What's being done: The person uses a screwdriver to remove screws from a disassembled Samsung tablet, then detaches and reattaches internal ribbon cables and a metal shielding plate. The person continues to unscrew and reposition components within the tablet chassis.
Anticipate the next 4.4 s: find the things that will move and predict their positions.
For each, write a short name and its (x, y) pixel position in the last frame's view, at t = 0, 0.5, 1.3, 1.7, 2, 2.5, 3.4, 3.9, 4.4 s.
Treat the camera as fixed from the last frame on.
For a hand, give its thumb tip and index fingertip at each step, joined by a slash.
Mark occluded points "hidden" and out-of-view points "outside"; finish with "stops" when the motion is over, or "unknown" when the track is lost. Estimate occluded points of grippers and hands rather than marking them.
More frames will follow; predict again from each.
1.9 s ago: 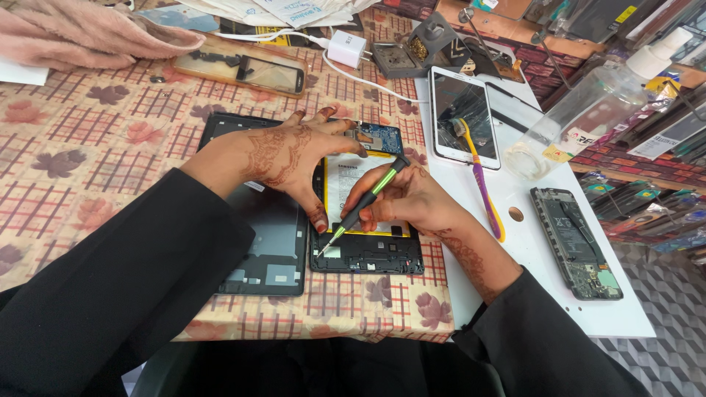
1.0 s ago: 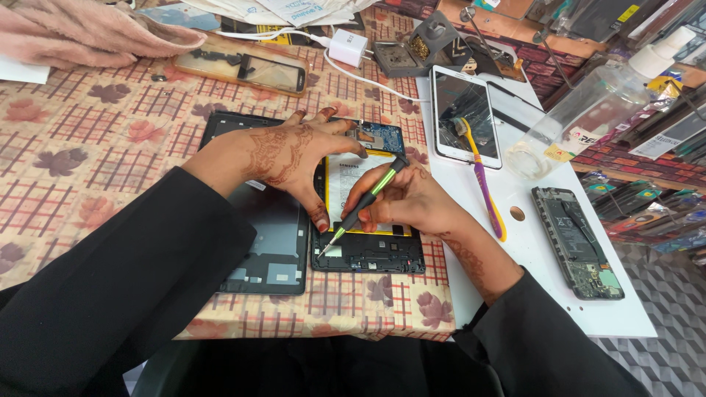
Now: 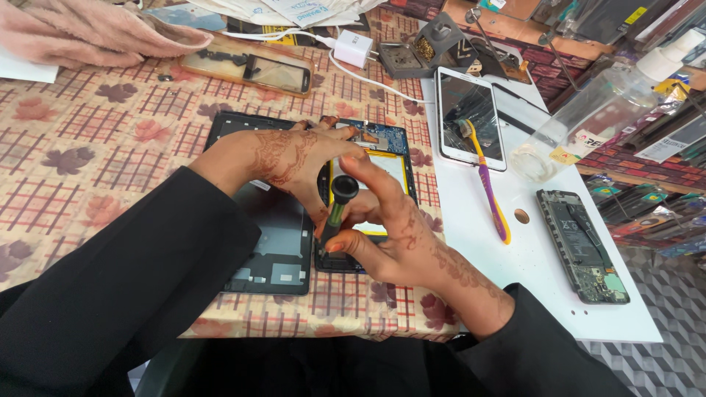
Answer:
black and green precision screwdriver: (334, 218) (350, 229) (343, 226) (345, 226) (351, 219) (347, 223) (350, 226) stops
left hand: (312, 231)/(360, 168) (313, 242)/(373, 165) (325, 242)/(372, 157) (322, 243)/(373, 161) (320, 249)/(375, 162) (325, 247)/(373, 159) (323, 252)/(373, 165) (332, 245)/(371, 165) (326, 253)/(372, 164)
right hand: (337, 245)/(341, 170) (342, 253)/(361, 198) (345, 250)/(360, 203) (338, 265)/(362, 204) (336, 256)/(381, 179) (334, 258)/(365, 203) (346, 274)/(379, 201) (339, 256)/(373, 197) (335, 257)/(379, 194)

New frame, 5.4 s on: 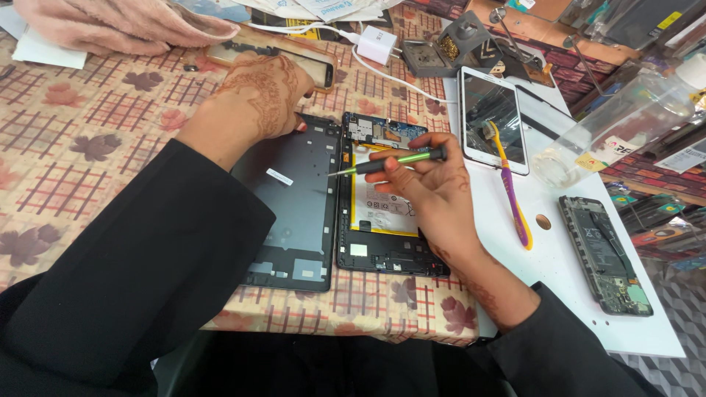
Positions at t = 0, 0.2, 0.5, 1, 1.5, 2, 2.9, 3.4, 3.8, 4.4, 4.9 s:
black and green precision screwdriver: (390, 162) (386, 164) (382, 164) (381, 164) (416, 160) (468, 225) (525, 256) (533, 253) (532, 255) (527, 256) (519, 267)
left hand: (296, 121)/(298, 97) (298, 123)/(300, 99) (298, 124)/(301, 100) (302, 124)/(308, 102) (344, 123)/(355, 96) (391, 245)/(421, 156) (410, 269)/(423, 263) (416, 276)/(421, 262) (411, 291)/(438, 263) (415, 284)/(419, 271) (416, 288)/(414, 276)
right hand: (394, 163)/(415, 144) (387, 168)/(408, 152) (387, 167)/(407, 151) (386, 165)/(405, 150) (425, 156)/(447, 138) (476, 221)/(501, 204) (532, 256)/(559, 245) (549, 249)/(569, 240) (545, 252)/(564, 242) (542, 251)/(559, 241) (528, 263)/(547, 250)

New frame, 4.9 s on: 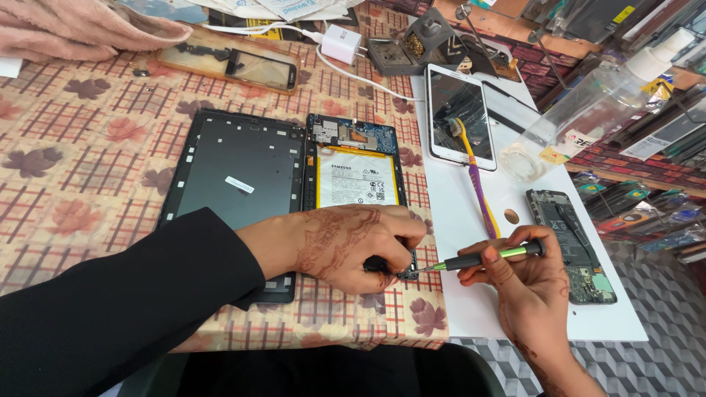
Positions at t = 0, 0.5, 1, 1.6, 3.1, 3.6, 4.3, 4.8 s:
black and green precision screwdriver: (482, 258) (480, 257) (490, 244) (484, 245) (489, 249) (489, 252) (455, 222) (463, 214)
right hand: (490, 254)/(507, 241) (489, 253)/(505, 239) (504, 239)/(520, 231) (495, 237)/(507, 230) (496, 248)/(521, 241) (492, 249)/(524, 246) (438, 230)/(497, 192) (439, 233)/(507, 187)

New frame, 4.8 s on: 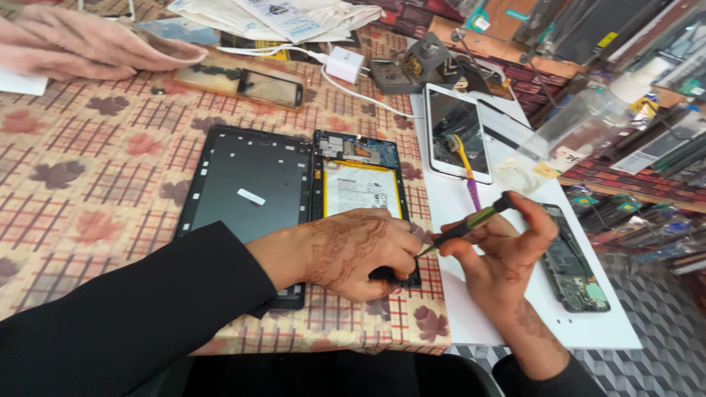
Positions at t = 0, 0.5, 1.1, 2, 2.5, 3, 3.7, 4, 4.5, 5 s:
black and green precision screwdriver: (467, 225) (470, 244) (467, 241) (472, 227) (472, 226) (473, 227) (473, 228) (471, 236) (473, 241) (475, 241)
left hand: (385, 291)/(391, 282) (380, 289)/(391, 276) (387, 285)/(398, 265) (384, 286)/(403, 277) (383, 286)/(402, 285) (376, 285)/(402, 283) (385, 288)/(403, 278) (382, 287)/(395, 282) stops
right hand: (444, 243)/(507, 199) (447, 267)/(505, 235) (444, 255)/(506, 221) (456, 237)/(514, 192) (457, 238)/(512, 192) (458, 237)/(516, 192) (455, 245)/(515, 199) (443, 261)/(512, 219) (461, 254)/(509, 229) (452, 256)/(520, 225)

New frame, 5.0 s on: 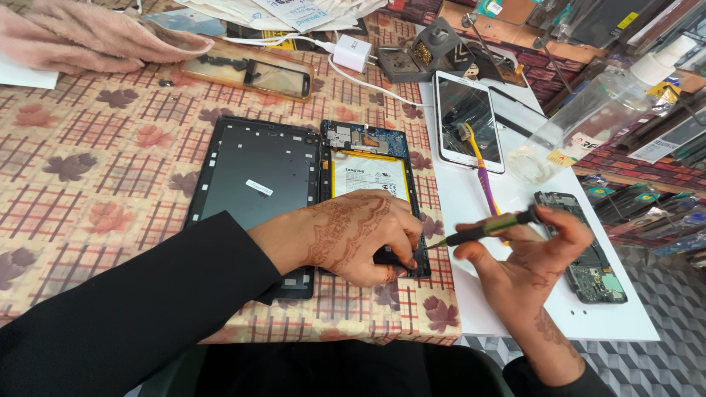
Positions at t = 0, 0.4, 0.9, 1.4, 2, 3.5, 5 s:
black and green precision screwdriver: (483, 229) (482, 228) (487, 225) (482, 216) (485, 226) (457, 261) (470, 263)
left hand: (385, 277)/(403, 271) (388, 279)/(405, 271) (297, 127)/(306, 121) (285, 143)/(291, 138) (356, 211)/(360, 205) (361, 252)/(366, 230) (361, 254)/(366, 231)
right hand: (460, 245)/(531, 212) (455, 243)/(532, 210) (468, 232)/(537, 207) (471, 223)/(533, 195) (475, 235)/(534, 204) (453, 267)/(486, 252) (470, 263)/(501, 250)

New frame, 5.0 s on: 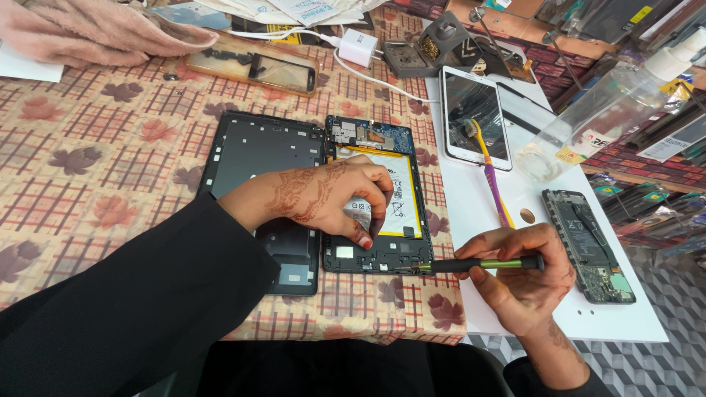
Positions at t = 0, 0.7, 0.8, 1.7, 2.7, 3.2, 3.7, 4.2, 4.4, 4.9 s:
black and green precision screwdriver: (477, 264) (459, 267) (468, 265) (472, 248) (443, 270) (450, 256) (445, 251) (448, 259) (444, 256) (452, 256)
left hand: (365, 253)/(370, 230) (364, 253)/(370, 230) (364, 253)/(370, 230) (367, 253)/(372, 229) (374, 257)/(371, 230) (387, 267)/(368, 239) (383, 271)/(372, 244) (384, 271)/(373, 242) (384, 271)/(373, 242) (385, 270)/(379, 236)
right hand: (476, 263)/(508, 250) (457, 271)/(521, 251) (467, 267)/(536, 253) (468, 255)/(525, 222) (441, 285)/(489, 261) (436, 268)/(497, 244) (418, 284)/(490, 239) (416, 280)/(490, 248) (431, 273)/(484, 246) (411, 281)/(493, 237)

